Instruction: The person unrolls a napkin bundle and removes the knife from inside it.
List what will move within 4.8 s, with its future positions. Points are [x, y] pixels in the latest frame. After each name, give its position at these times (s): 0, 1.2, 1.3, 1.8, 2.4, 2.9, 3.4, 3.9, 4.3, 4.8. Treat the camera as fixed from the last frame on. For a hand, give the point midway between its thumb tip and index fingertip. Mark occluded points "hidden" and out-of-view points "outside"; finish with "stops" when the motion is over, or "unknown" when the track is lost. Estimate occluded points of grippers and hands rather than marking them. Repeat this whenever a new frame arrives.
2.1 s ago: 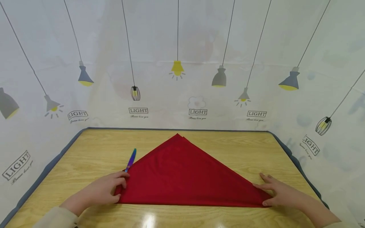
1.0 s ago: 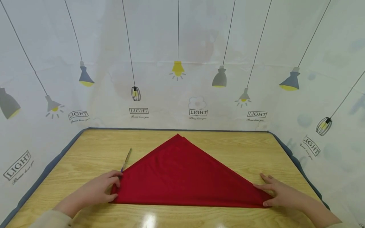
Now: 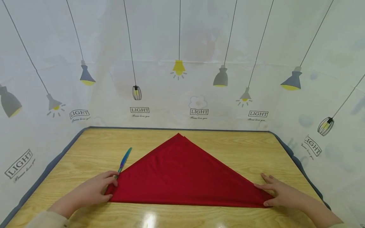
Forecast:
left hand: [120, 189] [114, 187] [114, 187] [113, 190] [102, 189] [98, 188] [105, 181] [114, 174] [119, 170] [121, 167]

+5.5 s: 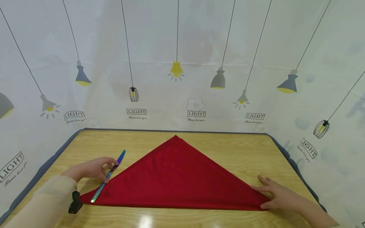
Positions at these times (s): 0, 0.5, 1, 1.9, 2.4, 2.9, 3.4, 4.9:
iridescent table knife: [109, 175] [110, 175] [111, 176] [112, 175] [112, 172] [114, 157] [121, 150] [127, 151]
left hand: [117, 171] [118, 171] [120, 172] [121, 172] [120, 168] [123, 153] [129, 146] [132, 151]

